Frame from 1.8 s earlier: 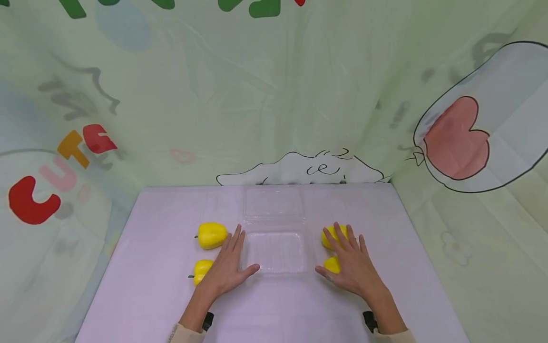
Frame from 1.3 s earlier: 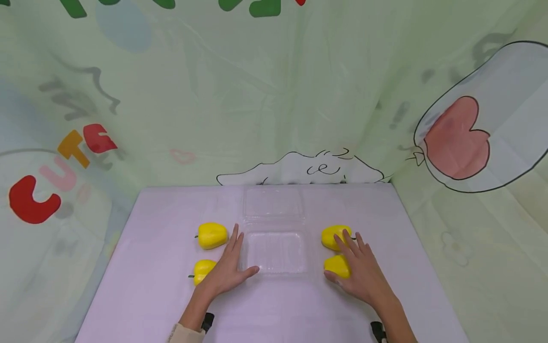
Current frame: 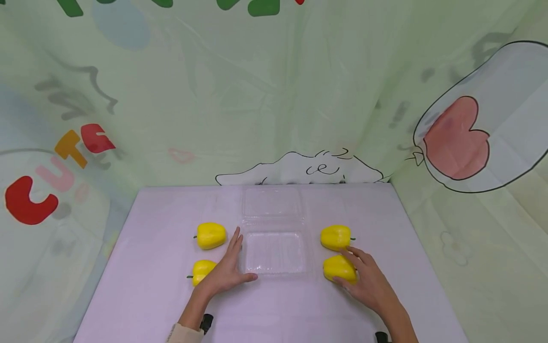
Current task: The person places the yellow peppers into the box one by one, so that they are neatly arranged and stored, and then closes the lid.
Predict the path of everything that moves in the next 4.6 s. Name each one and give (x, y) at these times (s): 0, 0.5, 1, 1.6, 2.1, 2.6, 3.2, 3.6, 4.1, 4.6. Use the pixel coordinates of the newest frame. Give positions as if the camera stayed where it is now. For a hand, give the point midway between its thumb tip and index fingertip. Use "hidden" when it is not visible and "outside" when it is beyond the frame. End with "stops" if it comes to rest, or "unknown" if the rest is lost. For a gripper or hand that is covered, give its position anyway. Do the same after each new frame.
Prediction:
yellow bell pepper: (339, 269) (339, 269) (339, 269) (339, 269) (339, 269) (339, 268) (334, 260) (326, 257) (316, 254) (304, 254)
right hand: (349, 264) (349, 265) (349, 265) (349, 265) (349, 266) (349, 264) (346, 257) (338, 254) (326, 250) (315, 252)

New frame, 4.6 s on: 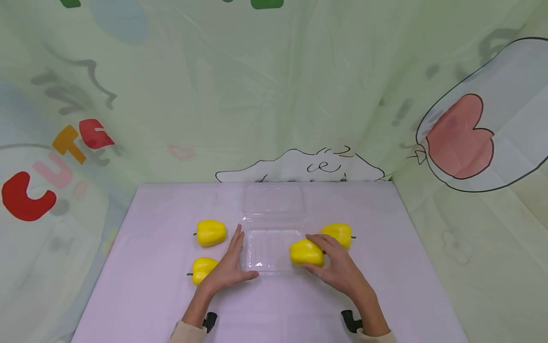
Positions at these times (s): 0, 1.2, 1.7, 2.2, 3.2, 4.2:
yellow bell pepper: (307, 253) (295, 254) (294, 256) stops
right hand: (316, 250) (305, 252) (303, 253) (302, 254) (301, 254) (320, 242)

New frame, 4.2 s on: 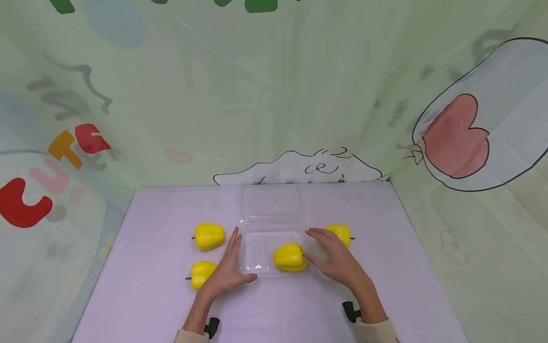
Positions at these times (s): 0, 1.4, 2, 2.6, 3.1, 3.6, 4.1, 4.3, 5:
yellow bell pepper: (337, 235) (334, 238) (334, 237) (334, 235) (329, 231) (321, 230) (310, 228) (306, 229) (299, 229)
right hand: (319, 244) (349, 235) (349, 235) (348, 234) (344, 231) (336, 230) (324, 227) (321, 228) (313, 227)

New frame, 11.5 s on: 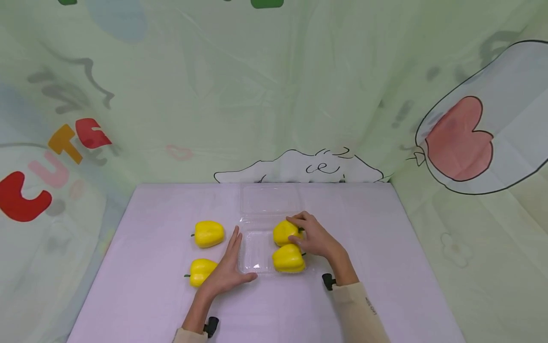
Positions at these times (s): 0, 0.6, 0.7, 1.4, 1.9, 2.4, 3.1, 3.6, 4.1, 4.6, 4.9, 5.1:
right hand: (300, 228) (300, 231) (300, 231) (301, 231) (301, 230) (301, 230) (308, 243) (307, 256) stops

